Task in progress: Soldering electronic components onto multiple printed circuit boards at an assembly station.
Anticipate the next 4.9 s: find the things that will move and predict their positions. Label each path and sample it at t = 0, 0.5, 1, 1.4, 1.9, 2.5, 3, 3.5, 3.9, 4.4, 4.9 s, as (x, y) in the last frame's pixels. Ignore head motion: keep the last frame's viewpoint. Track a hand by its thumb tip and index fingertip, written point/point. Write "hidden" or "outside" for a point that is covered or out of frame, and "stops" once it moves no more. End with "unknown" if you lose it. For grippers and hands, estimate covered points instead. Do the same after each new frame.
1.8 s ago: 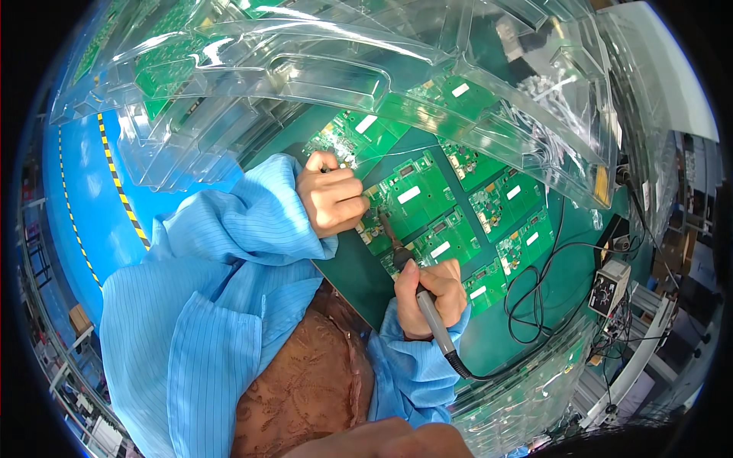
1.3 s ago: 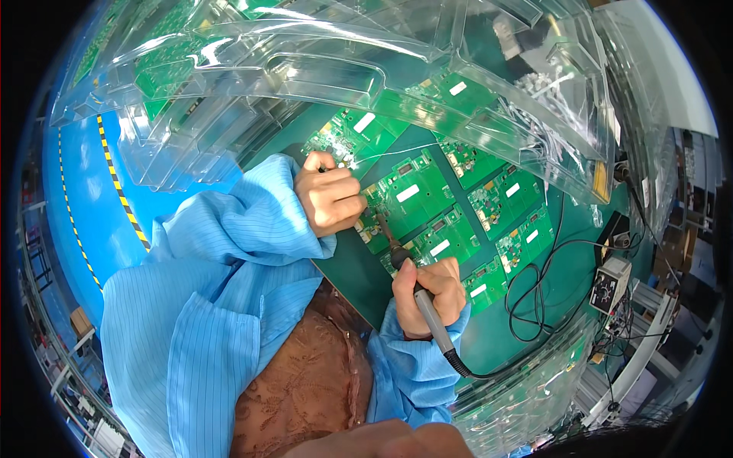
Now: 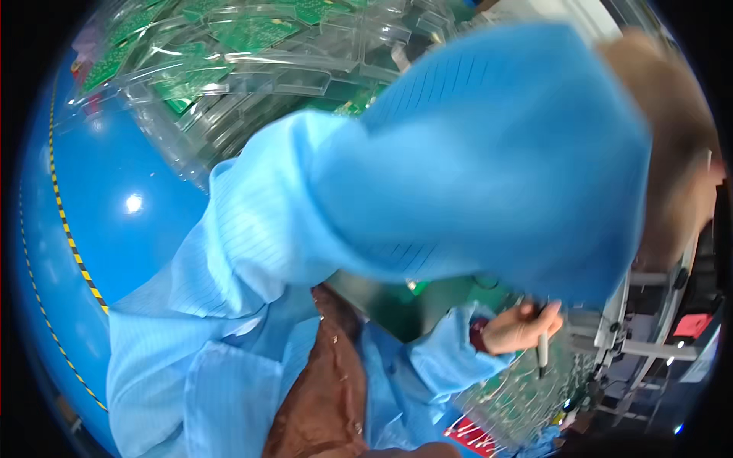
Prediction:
soldering iron with grey handle: (542, 326) (533, 299) (545, 294) (438, 281) (398, 260) (461, 283) (433, 281) (428, 267) (437, 276) (400, 263) (379, 253)
thin silver solder wire: hidden hidden hidden (400, 183) (394, 160) (406, 195) (409, 197) (392, 166) (377, 142) (398, 191) (403, 188)
green circuit board with white label: (299, 143) (299, 143) (299, 143) (299, 143) (299, 143) (312, 150) (347, 196) stops
left hand: (545, 294)/(532, 301) (527, 298)/(527, 308) (510, 274)/(524, 280) (317, 258)/(329, 248) (344, 269)/(348, 261) (315, 190)/(313, 190) (350, 185)/(352, 184) (380, 264)/(381, 257) (326, 154)/(331, 146) (313, 206)/(313, 203) (317, 204)/(311, 201)
right hand: (558, 309)/(543, 311) (554, 303)/(538, 313) (550, 308)/(554, 295) (429, 315)/(437, 287) (355, 276)/(380, 269) (421, 292)/(453, 295) (394, 289)/(426, 291) (390, 270)/(417, 273) (404, 298)/(433, 288) (388, 247)/(403, 253) (365, 241)/(376, 243)

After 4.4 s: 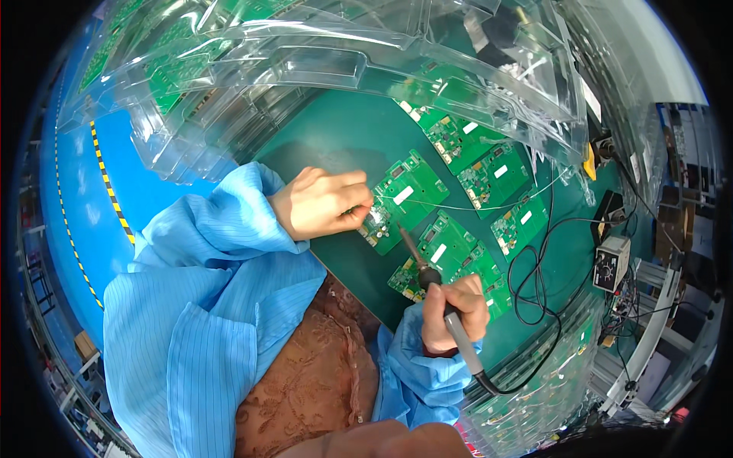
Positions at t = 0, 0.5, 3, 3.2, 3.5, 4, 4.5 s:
soldering iron with grey handle: (442, 302) (421, 283) stops
right hand: (433, 280)/(448, 293) (409, 262)/(420, 271) stops

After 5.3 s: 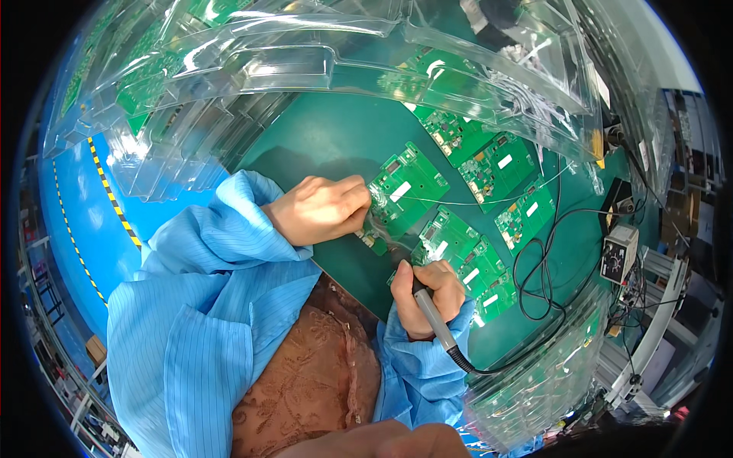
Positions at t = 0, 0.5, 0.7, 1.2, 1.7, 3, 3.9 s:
soldering iron with grey handle: (415, 284) (492, 297) (490, 301) (496, 313) (451, 303) (421, 285) (578, 334)
thin silver solder wire: (470, 204) (479, 220) (473, 213) (461, 198) (448, 184) (446, 181) (511, 202)
left hand: (361, 209)/(358, 204) (410, 247)/(408, 239) (445, 308)/(447, 302) (445, 318)/(452, 309) (326, 203)/(332, 198) (344, 215)/(347, 209) (423, 186)/(428, 189)
right hand: (399, 262)/(416, 273) (472, 304)/(499, 293) (463, 309)/(498, 305) (467, 308)/(502, 310) (457, 292)/(462, 298) (409, 262)/(422, 277) (594, 328)/(580, 335)

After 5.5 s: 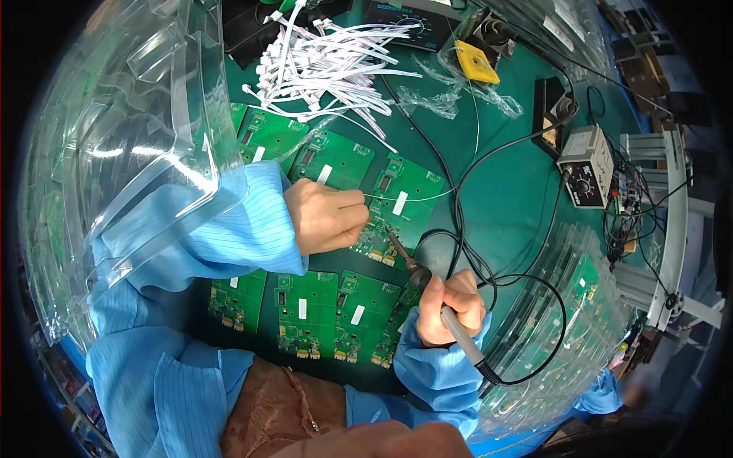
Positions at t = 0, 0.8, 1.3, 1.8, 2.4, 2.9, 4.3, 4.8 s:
soldering iron with grey handle: (436, 300) (437, 304) (443, 309) (444, 312) (445, 318) (446, 321) (446, 331) (459, 335)
thin silver solder wire: (427, 198) (433, 202) (436, 206) (438, 208) (441, 215) (443, 217) (445, 224) (444, 224)
left hand: (354, 226)/(350, 220) (355, 231)/(352, 226) (359, 236)/(356, 231) (360, 241)/(357, 236) (365, 247)/(361, 241) (366, 253)/(363, 247) (370, 263)/(365, 255) (367, 250)/(364, 244)
right hand: (430, 273)/(443, 296) (428, 275)/(441, 298) (435, 282)/(448, 306) (436, 285)/(449, 309) (438, 290)/(450, 314) (439, 294)/(450, 319) (440, 301)/(453, 327) (450, 306)/(463, 330)

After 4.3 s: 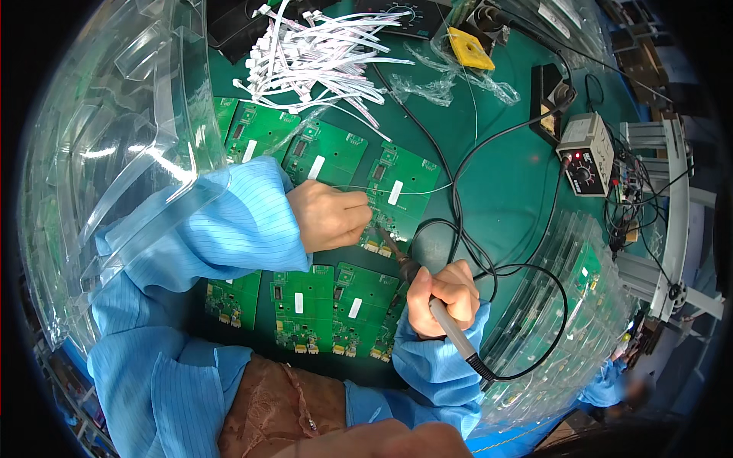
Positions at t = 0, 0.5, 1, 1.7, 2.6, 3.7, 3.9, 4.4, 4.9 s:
soldering iron with grey handle: (427, 292) (440, 296) (443, 306) (365, 260) (352, 254) stops
thin silver solder wire: (427, 191) (424, 189) (383, 179) (349, 183) stops
left hand: (357, 228)/(351, 220) (352, 214)/(349, 207) (285, 181)/(287, 175) (278, 198)/(275, 193) stops
right hand: (421, 262)/(434, 288) (431, 268)/(444, 291) (453, 285)/(460, 310) (354, 235)/(372, 253) (342, 233)/(355, 246) (336, 234)/(353, 248) (337, 235)/(355, 251) stops

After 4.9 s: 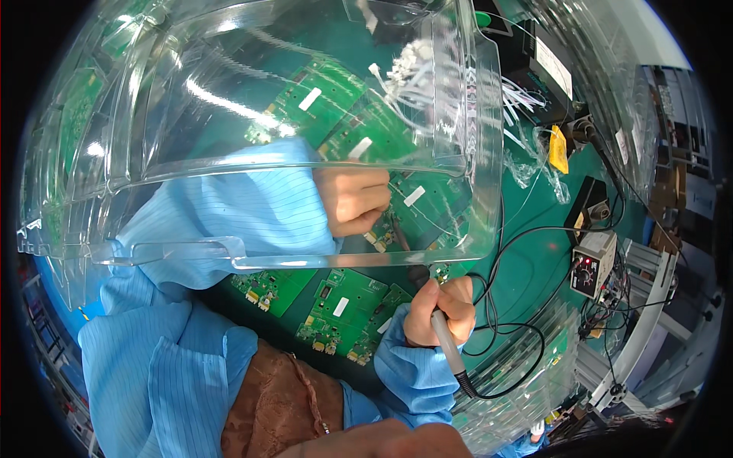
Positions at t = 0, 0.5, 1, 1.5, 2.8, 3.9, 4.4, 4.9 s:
soldering iron with grey handle: (431, 300) (428, 300) (423, 299) (498, 305) (445, 282) (622, 335) (612, 245) (498, 401)
left hand: (366, 209)/(370, 207) (371, 208)/(371, 209) (371, 209)/(369, 210) (382, 218)/(387, 214) (365, 170)/(353, 173) (361, 140)/(362, 127) (340, 103)/(347, 100) (381, 274)/(379, 265)
right hand: (427, 278)/(437, 299) (421, 273)/(433, 296) (421, 275)/(430, 295) (487, 320)/(505, 294) (445, 250)/(444, 276) (636, 347)/(627, 328) (619, 233)/(615, 229) (472, 397)/(502, 403)

